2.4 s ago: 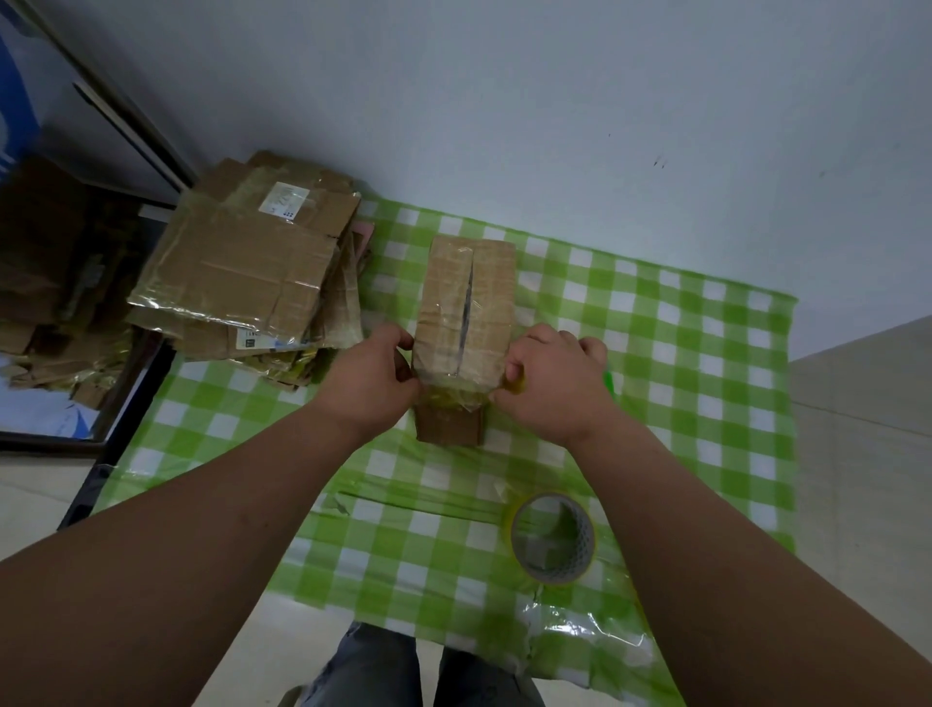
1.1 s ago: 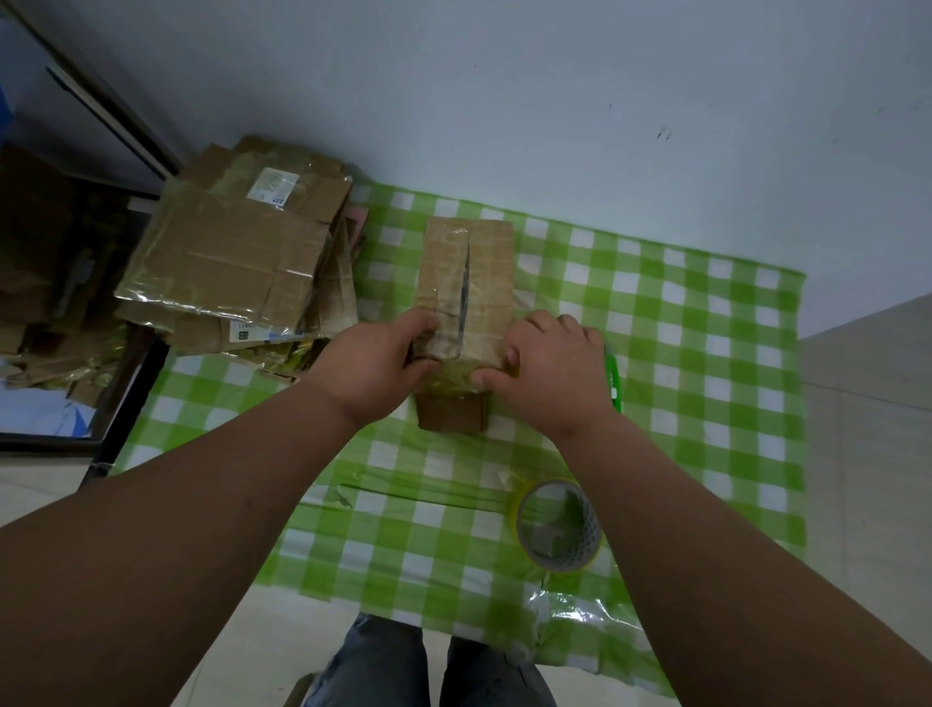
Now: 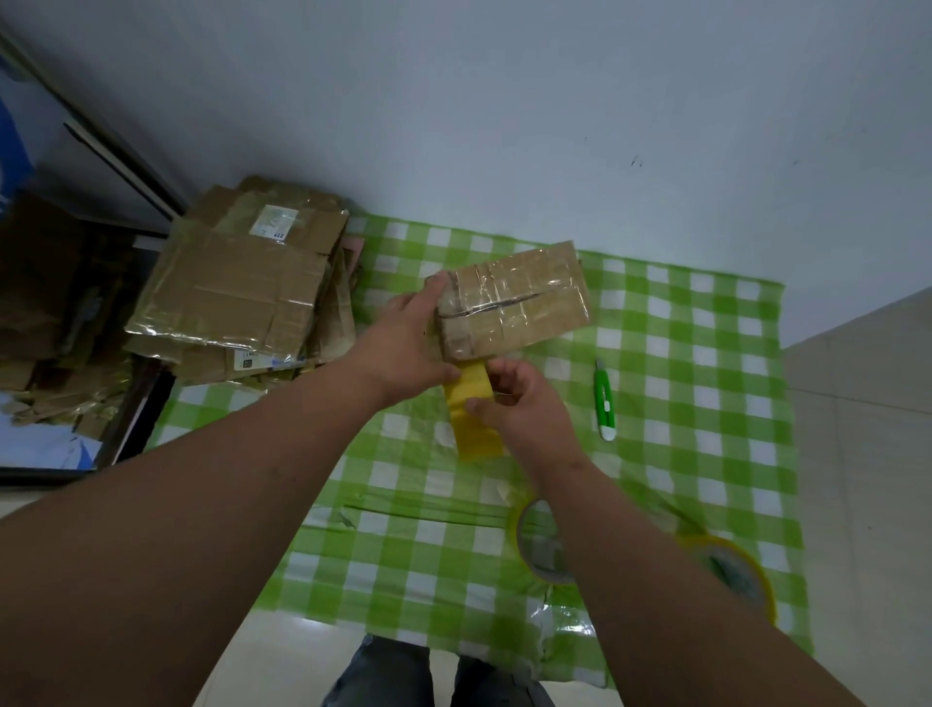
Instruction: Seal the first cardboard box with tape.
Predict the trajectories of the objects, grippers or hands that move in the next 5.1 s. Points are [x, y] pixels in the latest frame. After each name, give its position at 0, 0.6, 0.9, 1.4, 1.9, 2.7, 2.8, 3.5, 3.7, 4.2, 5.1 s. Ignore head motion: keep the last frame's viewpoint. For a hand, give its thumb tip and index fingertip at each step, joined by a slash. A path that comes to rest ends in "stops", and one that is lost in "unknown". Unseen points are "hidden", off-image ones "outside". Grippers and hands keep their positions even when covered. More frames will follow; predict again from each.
long brown cardboard box: [513, 302] [507, 288] stops
yellow packing tape roll: [473, 413] [461, 399] [469, 412] [476, 440] stops
green utility knife: [603, 399] [603, 399] [603, 399] [603, 399] [603, 399] [603, 399] [603, 399] [587, 406] [587, 384] [505, 364] [471, 360]
left hand: [461, 373]/[442, 268] [458, 340]/[433, 252] [455, 331]/[429, 248] [452, 330]/[397, 283] [458, 340]/[413, 305] [451, 393]/[448, 386] [450, 392]/[447, 387] [446, 386]/[445, 388] [447, 386]/[444, 387] [452, 384]/[447, 386] [460, 381]/[450, 382]
right hand: [466, 404]/[480, 370] [461, 407]/[459, 395] [472, 398]/[470, 404] [474, 408]/[476, 429] [468, 408]/[484, 434] [490, 390]/[498, 418] [537, 384]/[538, 400] [601, 423]/[606, 411] [580, 398]/[592, 397] [497, 366]/[493, 358] [473, 359]/[463, 355]

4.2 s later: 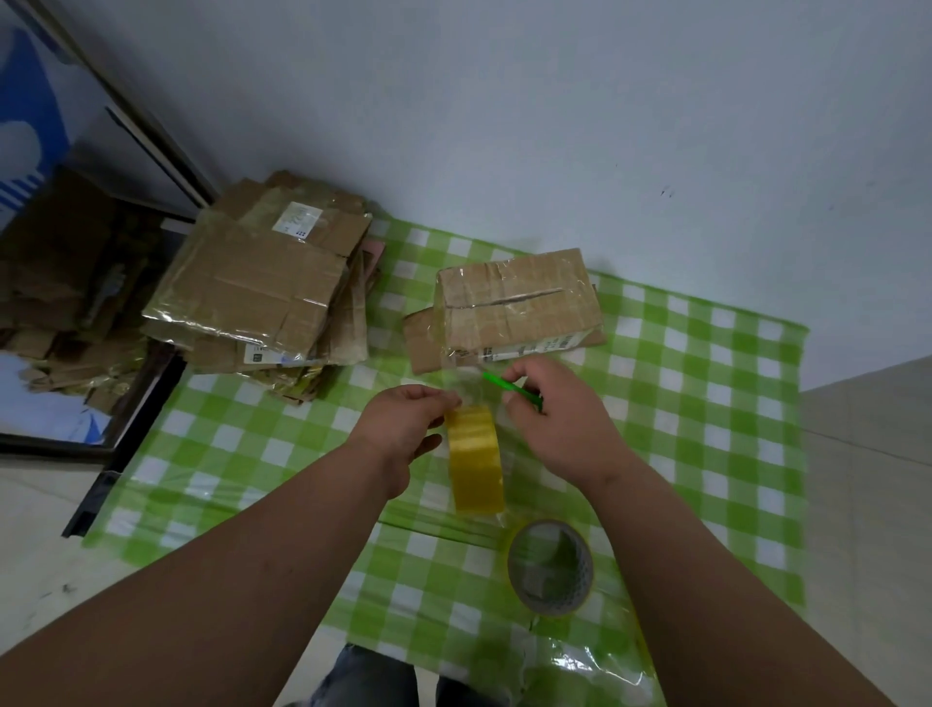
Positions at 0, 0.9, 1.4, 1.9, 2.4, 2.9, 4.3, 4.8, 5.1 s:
long brown cardboard box: [514, 308] [514, 308] [514, 308] [514, 308] [512, 287] [508, 287] [514, 293] [508, 326] [513, 341]
yellow packing tape roll: [475, 459] [472, 456] [473, 455] [471, 447] [471, 446] [470, 443] [468, 446] [470, 447] [450, 433]
green utility knife: [513, 388] [479, 380] [497, 379] [543, 392] [532, 442] stops
left hand: [458, 399]/[453, 400] [467, 397]/[456, 398] [463, 403]/[451, 406] [457, 393]/[452, 395] [464, 392]/[454, 399] [459, 391]/[453, 397] [469, 390]/[456, 397] [456, 399]/[441, 407] [451, 410]/[432, 419]
right hand: [505, 387]/[502, 378] [481, 377]/[472, 371] [501, 378]/[492, 369] [545, 396]/[543, 380] [515, 322]/[526, 292] [467, 336]/[494, 305] [556, 297]/[583, 283] [600, 294]/[573, 326] [590, 338]/[576, 350]

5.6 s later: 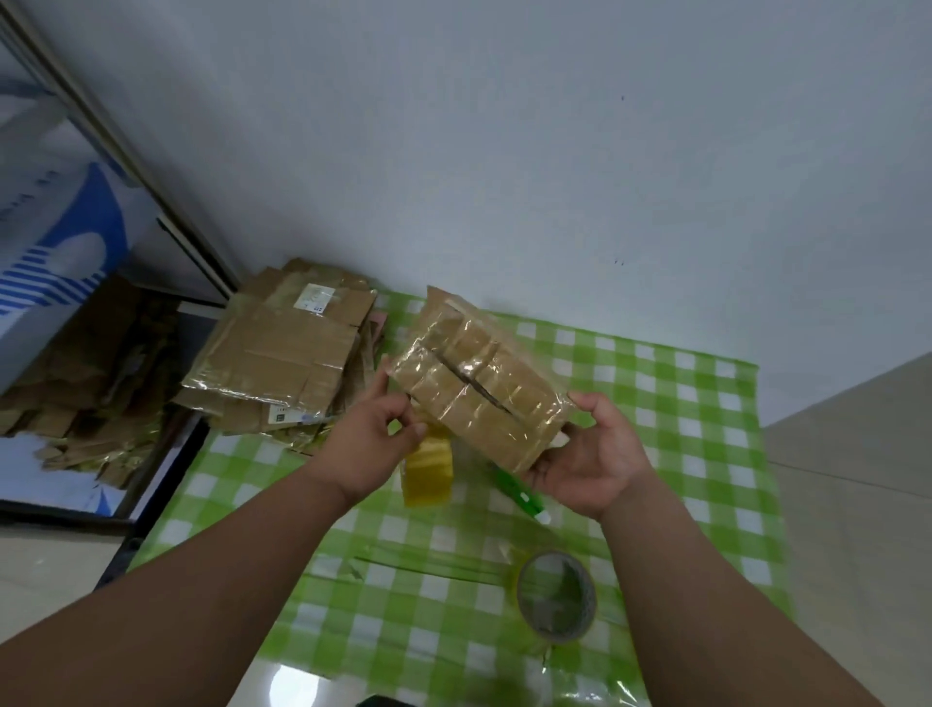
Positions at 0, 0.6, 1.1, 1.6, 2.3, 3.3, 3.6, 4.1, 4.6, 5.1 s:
long brown cardboard box: [479, 385] [497, 338] [445, 321] [415, 315] [404, 329] [409, 340] stops
yellow packing tape roll: [427, 464] [378, 493] [368, 463] [364, 462] [378, 502] [449, 522] [461, 514] [462, 534] [451, 503] [443, 537]
left hand: [427, 430]/[411, 440] [380, 455]/[373, 462] [370, 427]/[357, 427] [366, 420]/[357, 419] [372, 443]/[367, 445] [438, 462]/[438, 463] [444, 451]/[418, 423] [445, 469]/[451, 471] [422, 490]/[420, 490] [372, 454]/[361, 427]
right hand: [551, 398]/[536, 404] [510, 389]/[529, 362] [427, 399]/[535, 344] [411, 390]/[479, 338] [438, 405]/[446, 401] [453, 458]/[448, 476] [472, 455]/[468, 476] [457, 483]/[455, 495] [434, 511]/[443, 457] [436, 507]/[436, 492]

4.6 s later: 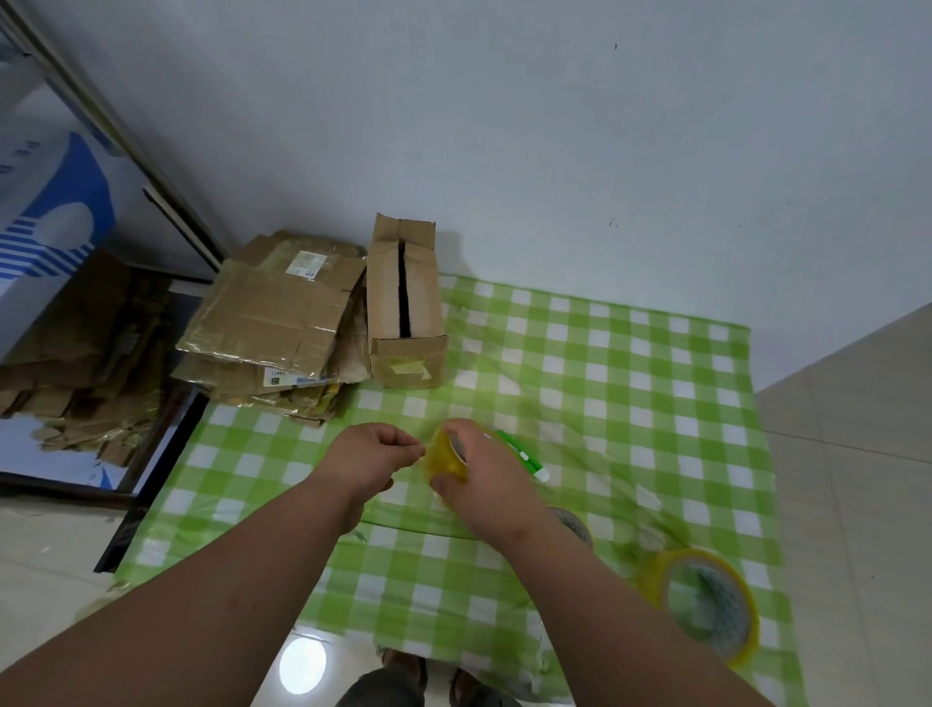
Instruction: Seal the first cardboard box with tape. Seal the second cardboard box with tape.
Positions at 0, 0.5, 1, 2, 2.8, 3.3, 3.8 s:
long brown cardboard box: [403, 305] [403, 305] [409, 286] [399, 279] [402, 286] stops
yellow packing tape roll: [450, 464] [442, 497] stops
small brown cardboard box with old tape: [272, 308] [272, 308] [272, 308] [272, 308] [256, 288] [107, 186] [232, 357]
left hand: [421, 451]/[419, 452] [371, 418]/[359, 394] [390, 339]/[386, 308] [359, 358]/[347, 325] [268, 330]/[264, 307] [91, 268]/[83, 240] [182, 399]/[198, 387]
right hand: [434, 470]/[441, 419] [435, 467]/[435, 454] [423, 346]/[440, 319] [417, 340]/[405, 315] [416, 375]/[422, 349] [445, 407]/[436, 393] [430, 411]/[425, 398]

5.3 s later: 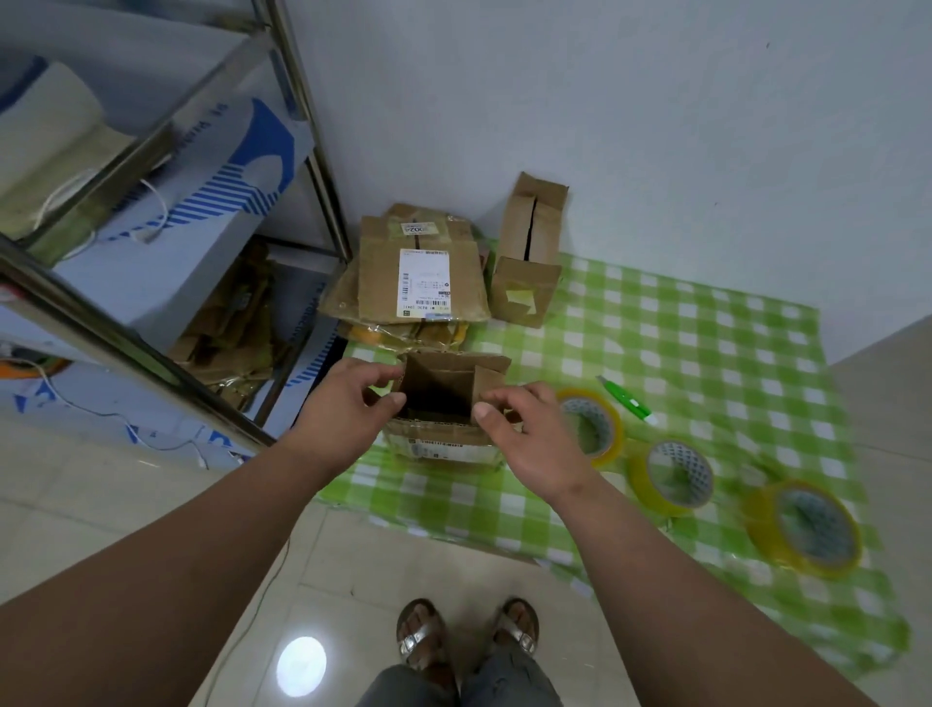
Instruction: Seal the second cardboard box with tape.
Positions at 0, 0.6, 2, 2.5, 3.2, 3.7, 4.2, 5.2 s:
left hand: [399, 389]/[404, 361] [432, 444]/[428, 362] [402, 385]/[409, 363] [414, 372]/[408, 366] [405, 375]/[412, 376] [394, 368]/[404, 370] [404, 402]/[406, 381] [390, 385]/[398, 371]
right hand: [476, 408]/[478, 400] [464, 404]/[477, 363] [461, 414]/[481, 366] [487, 366]/[486, 367] [493, 357]/[490, 367] [491, 357]/[487, 366] [495, 355]/[486, 361] [478, 405]/[484, 352]

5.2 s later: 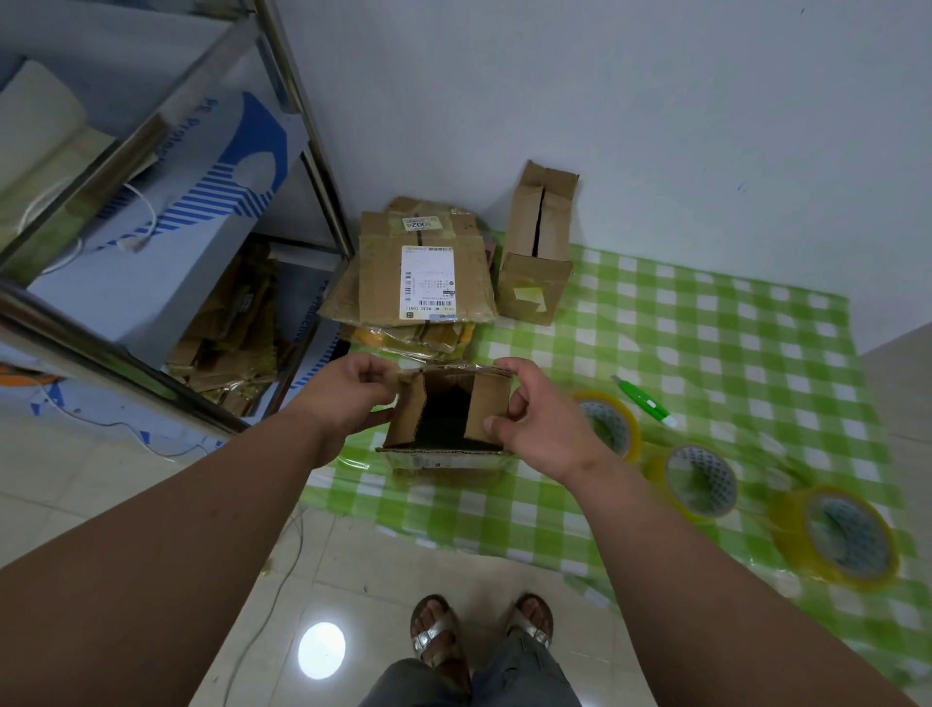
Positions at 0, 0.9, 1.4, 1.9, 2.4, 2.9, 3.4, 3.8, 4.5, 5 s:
small brown cardboard box with old tape: [447, 418] [445, 419] [444, 422] [449, 424] [441, 426] [446, 419] [470, 402] [488, 409] [499, 415] [506, 419]
left hand: [392, 395]/[400, 379] [414, 434]/[404, 365] [397, 405]/[395, 356] [397, 417]/[414, 360] [438, 441]/[422, 371] [433, 437]/[425, 369] [447, 420]/[442, 339] [449, 412]/[465, 338] [460, 403]/[487, 342] [490, 401]/[476, 346]
right hand: [485, 415]/[490, 358] [492, 408]/[484, 370] [479, 427]/[480, 375] [477, 421]/[476, 399] [449, 443]/[450, 389] [453, 435]/[455, 370] [467, 438]/[489, 380] [489, 438]/[501, 377] [495, 444]/[511, 395] [523, 433]/[523, 392]

